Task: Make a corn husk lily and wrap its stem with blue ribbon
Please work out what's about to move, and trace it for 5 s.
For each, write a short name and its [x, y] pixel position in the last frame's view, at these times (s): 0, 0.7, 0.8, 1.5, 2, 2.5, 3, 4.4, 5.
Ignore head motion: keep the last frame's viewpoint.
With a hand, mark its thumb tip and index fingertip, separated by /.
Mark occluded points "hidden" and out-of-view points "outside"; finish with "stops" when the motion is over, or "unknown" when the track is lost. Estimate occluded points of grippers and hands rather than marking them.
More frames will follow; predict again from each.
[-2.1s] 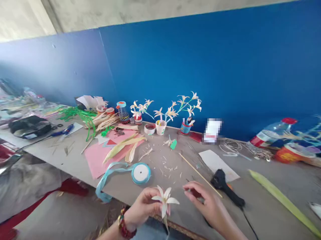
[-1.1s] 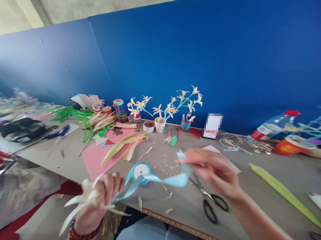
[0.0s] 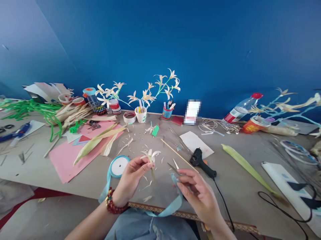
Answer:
white corn husk lily: [151, 159] [160, 168] [158, 168] [158, 167] [160, 168] [154, 161] [156, 158] [161, 160] [161, 164]
light blue satin ribbon: [173, 206] [169, 205] [169, 205] [167, 202] [168, 204] [158, 185] [158, 182] [160, 197] [165, 196]
black hot glue gun: [201, 162] [201, 162] [201, 162] [201, 162] [201, 162] [201, 163] [205, 157] [192, 170] [197, 172]
left hand: [153, 165]/[152, 167] [160, 174]/[160, 175] [159, 174]/[159, 175] [159, 173]/[157, 175] [161, 174]/[159, 176] [154, 166]/[153, 171] [157, 162]/[154, 168] [161, 165]/[160, 169] [162, 170]/[162, 174]
right hand: [180, 183]/[179, 173] [172, 182]/[170, 178] [172, 182]/[169, 179] [170, 180]/[169, 174] [167, 177]/[167, 176] [203, 169]/[204, 162] [207, 163]/[207, 158] [171, 171]/[173, 169] [173, 169]/[175, 169]

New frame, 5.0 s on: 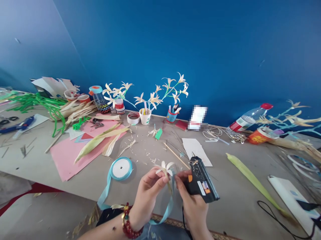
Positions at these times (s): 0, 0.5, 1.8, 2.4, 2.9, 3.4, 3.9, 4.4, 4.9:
light blue satin ribbon: [170, 207] [164, 200] [160, 199] stops
black hot glue gun: [202, 181] [201, 181] [196, 199] [198, 200] [195, 200] [196, 200] [195, 203] [193, 206] [193, 206]
right hand: [178, 176]/[179, 176] [177, 177]/[179, 176] [184, 193]/[185, 192] stops

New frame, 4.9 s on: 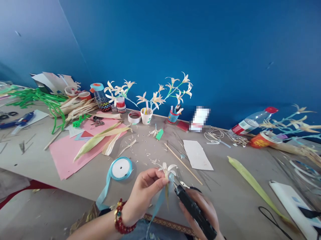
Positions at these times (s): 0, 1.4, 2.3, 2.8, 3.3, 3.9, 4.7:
white corn husk lily: [167, 171] [165, 169] [164, 169] [163, 166] [165, 169] [167, 171] [167, 172]
black hot glue gun: [194, 211] [196, 213] [193, 211] [196, 207] [199, 203] [191, 204] [192, 205]
left hand: [168, 178]/[165, 182] [166, 177]/[163, 181] [165, 176]/[162, 179] [164, 173]/[161, 178] [165, 175]/[163, 180] [167, 177]/[165, 184] [167, 178]/[165, 184]

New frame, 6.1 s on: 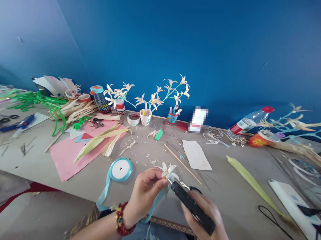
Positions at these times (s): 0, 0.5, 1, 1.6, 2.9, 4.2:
white corn husk lily: [167, 172] [168, 172] [162, 169] [151, 159] [158, 152] [160, 152]
light blue satin ribbon: [157, 201] [157, 201] [155, 199] [145, 193] [158, 181] [158, 184]
black hot glue gun: [193, 207] [194, 209] [202, 192] [209, 177] [208, 169] [208, 169]
left hand: [168, 178]/[165, 186] [167, 178]/[164, 186] [162, 174]/[158, 181] [152, 165]/[149, 170] [159, 156]/[156, 162] [160, 156]/[157, 162]

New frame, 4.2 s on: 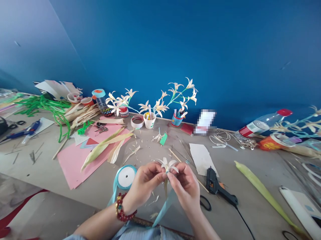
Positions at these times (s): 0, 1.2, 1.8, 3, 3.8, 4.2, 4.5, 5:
light blue satin ribbon: [167, 205] [168, 213] [167, 209] [168, 205] [170, 208] [167, 212] [167, 213] [176, 211]

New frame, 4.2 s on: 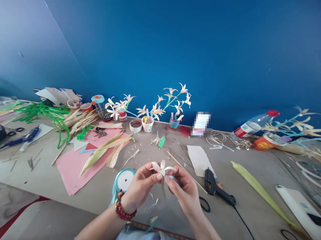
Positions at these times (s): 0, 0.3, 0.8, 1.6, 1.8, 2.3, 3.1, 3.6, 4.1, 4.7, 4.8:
white corn husk lily: [162, 170] [162, 170] [162, 169] [164, 169] [165, 169] [165, 170] [168, 173] [170, 173] [167, 172] [168, 173] [169, 175]
light blue satin ribbon: [165, 211] [165, 211] [173, 209] [172, 209] [173, 209] [173, 208] [171, 210] [169, 210] [170, 212] [168, 210] [168, 209]
left hand: [162, 175]/[159, 176] [162, 175]/[159, 178] [161, 172]/[159, 174] [163, 174]/[160, 174] [162, 174]/[159, 173] [163, 175]/[160, 173] [165, 178]/[162, 179] [167, 183]/[164, 182] [164, 176]/[161, 180] [164, 178]/[162, 181] [164, 180]/[163, 183]

